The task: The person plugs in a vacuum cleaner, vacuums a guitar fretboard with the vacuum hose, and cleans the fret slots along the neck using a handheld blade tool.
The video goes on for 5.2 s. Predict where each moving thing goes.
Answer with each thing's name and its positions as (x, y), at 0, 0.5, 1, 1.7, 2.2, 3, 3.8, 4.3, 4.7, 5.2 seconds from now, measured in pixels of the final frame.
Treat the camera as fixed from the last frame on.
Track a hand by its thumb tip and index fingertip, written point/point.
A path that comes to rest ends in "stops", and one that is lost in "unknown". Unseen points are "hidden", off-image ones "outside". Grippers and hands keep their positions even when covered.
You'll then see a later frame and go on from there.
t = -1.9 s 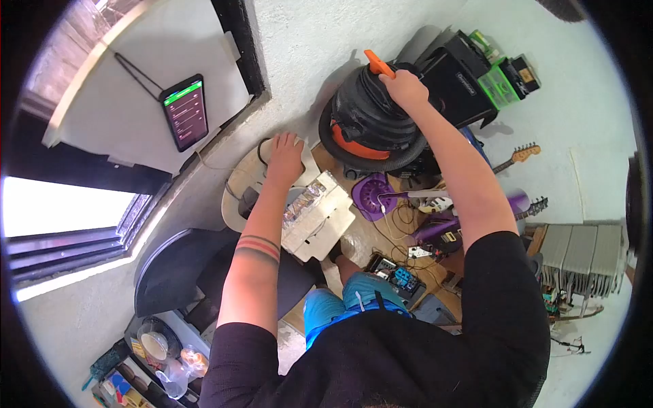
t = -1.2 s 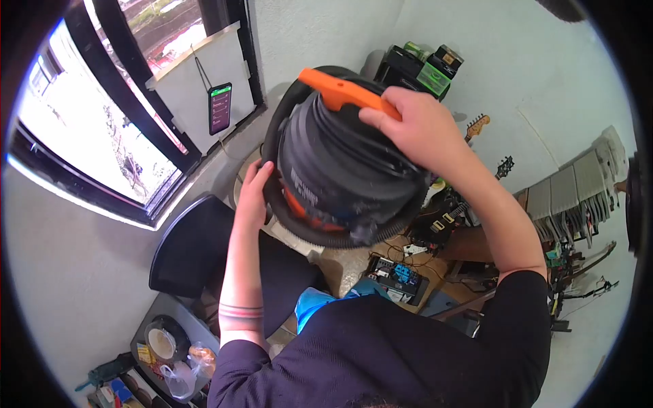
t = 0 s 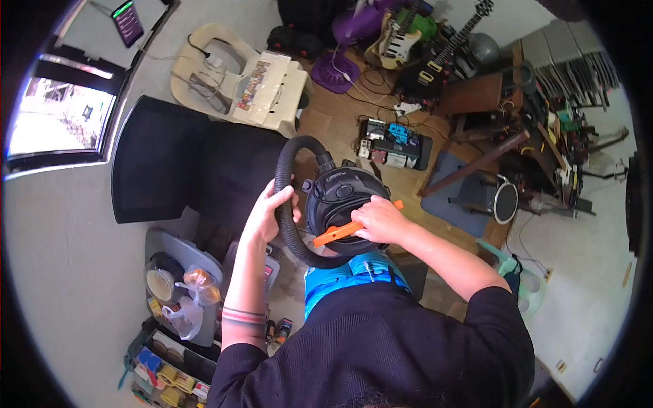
black and orange vacuum cleaner: (347, 207) (378, 214) (390, 206) (360, 199) (354, 191) stops
black ribbed vacuum hose: (284, 189) (297, 237) (308, 262) (296, 300) (277, 283) (266, 242) (266, 243) (259, 248) (252, 257) (246, 253)
black vacuum power cord: (341, 216) (341, 216) (341, 216) (341, 216) (341, 216) (382, 171) (408, 174) (432, 245) (498, 278) (488, 213)
left hand: (291, 188)/(293, 178) (305, 274)/(298, 259) (304, 305)/(292, 292) (291, 389)/(277, 385) (282, 376)/(273, 374) (273, 327)/(258, 324) (286, 326)/(273, 319) (280, 321)/(268, 314) (273, 318)/(262, 311) (265, 304)/(254, 296)
right hand: (357, 234)/(362, 224) (398, 238)/(398, 231) (408, 215)/(409, 216) (375, 204)/(375, 202) (361, 197)/(362, 197) (372, 174)/(371, 170) (421, 179)/(421, 178) (450, 251)/(446, 248) (457, 221)/(455, 216) (568, 189)/(568, 184)

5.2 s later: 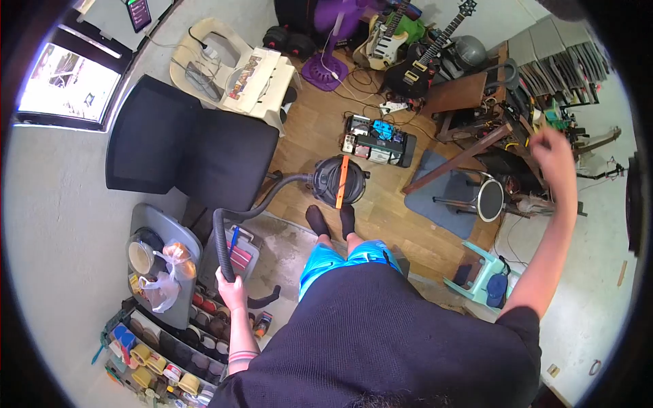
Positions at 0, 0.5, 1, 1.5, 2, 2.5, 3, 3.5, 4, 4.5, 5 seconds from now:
black ribbed vacuum hose: (219, 219) (214, 221) (214, 218) (247, 193) (269, 180) (265, 186) (263, 187) (250, 204) (265, 183) (284, 191) (274, 210)
black vacuum power cord: (439, 155) (385, 105) (517, 233) (461, 267) (424, 296) (455, 236) (429, 301) (438, 234) (431, 150) (388, 166) (384, 169)
left hand: (235, 275)/(225, 267) (231, 270)/(220, 262) (226, 259)/(213, 246) (249, 233)/(249, 202) (272, 207)/(274, 184) (267, 210)/(268, 185) (266, 203)/(268, 178) (252, 213)/(248, 182) (271, 227)/(255, 202) (303, 227)/(283, 214) (297, 238)/(275, 233)

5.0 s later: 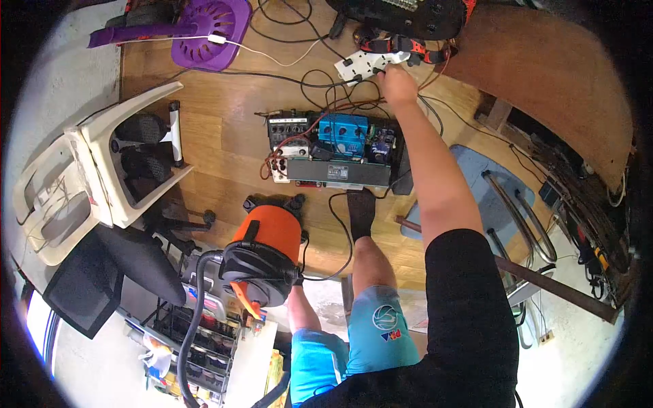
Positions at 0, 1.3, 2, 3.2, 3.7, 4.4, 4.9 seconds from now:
black and orange vacuum cleaner: (262, 257) (262, 257) (262, 257) (264, 280) (305, 295) (339, 296) (339, 296)
black ribbed vacuum hose: (187, 342) (219, 368) (249, 388) (239, 385) outside outside outside
black vacuum power cord: (345, 226) (333, 243) stops
left hand: (203, 394)/(188, 386) outside/(213, 398) (259, 397)/(251, 388) (278, 407)/(265, 396) outside unknown
right hand: (380, 73)/(387, 74) (368, 150)/(374, 129) outside/(280, 399) (261, 313)/(263, 302) (312, 321)/(308, 313) (350, 343)/(342, 335) (345, 331)/(341, 321)

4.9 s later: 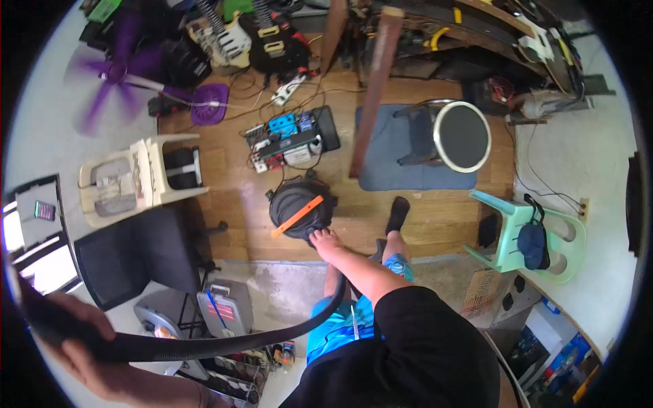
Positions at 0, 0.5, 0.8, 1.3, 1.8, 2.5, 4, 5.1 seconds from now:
black ribbed vacuum hose: (219, 347) (467, 382) (470, 383) (594, 157) (593, 125) (594, 113) (582, 41) (572, 37)
left hand: (74, 342)/(53, 293) (557, 245)/(573, 194) (592, 239)/(605, 203) (607, 191)/(614, 153) (610, 148)/(605, 119) (582, 62)/(568, 42) (563, 23)/(551, 13) (541, 5)/outside
right hand: (316, 242)/(311, 233) (550, 156)/(533, 166) (575, 166)/(570, 182) (590, 120)/(585, 134) (579, 97)/(578, 109) (553, 57)/(548, 55) (537, 37)/(533, 24) (537, 37)/(533, 21)

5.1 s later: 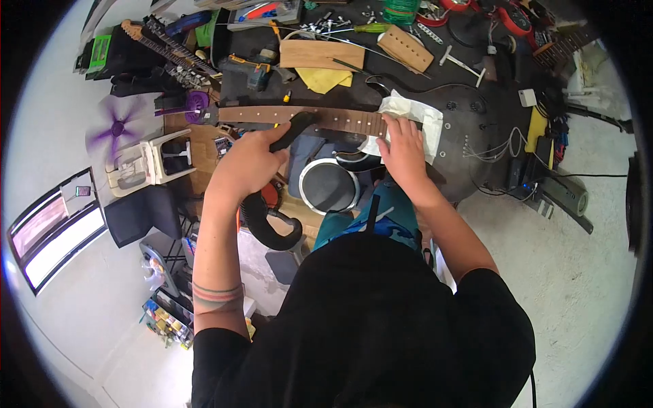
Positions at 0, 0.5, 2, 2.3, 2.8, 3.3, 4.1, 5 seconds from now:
black ribbed vacuum hose: (260, 226) (213, 223) (209, 212) (219, 211) (247, 215) (234, 213) (301, 213) (307, 234)
left hand: (284, 155)/(284, 129) (215, 156)/(217, 136) (208, 145)/(209, 123) (228, 146)/(227, 121) (270, 144)/(270, 114) (248, 145)/(247, 118) (350, 149)/(353, 119) (357, 173)/(368, 146)
right hand: (381, 141)/(386, 115) (378, 141)/(382, 115) (377, 151)/(381, 124) (377, 153)/(383, 126) (382, 155)/(386, 128) (383, 157)/(386, 130) (386, 157)/(387, 132) (397, 159)/(394, 141)

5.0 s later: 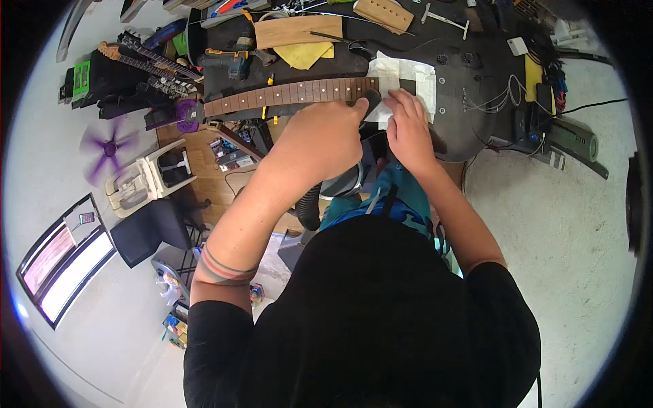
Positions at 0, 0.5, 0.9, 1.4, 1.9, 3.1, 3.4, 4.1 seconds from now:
black ribbed vacuum hose: (307, 209) (293, 217) (258, 217) (280, 220) (231, 225) (230, 214) (213, 210) (180, 189)
left hand: (352, 133)/(359, 103) (329, 137)/(338, 108) (277, 137)/(279, 108) (316, 143)/(321, 111) (236, 148)/(234, 118) (222, 172)/(222, 146) (220, 138)/(208, 132) (192, 114)/(183, 109)
right hand: (394, 120)/(388, 101) (389, 122)/(382, 98) (387, 122)/(381, 98) (386, 121)/(379, 97) (386, 119)/(379, 96) (251, 134)/(239, 118) (235, 136)/(219, 121) (264, 107)/(253, 85)

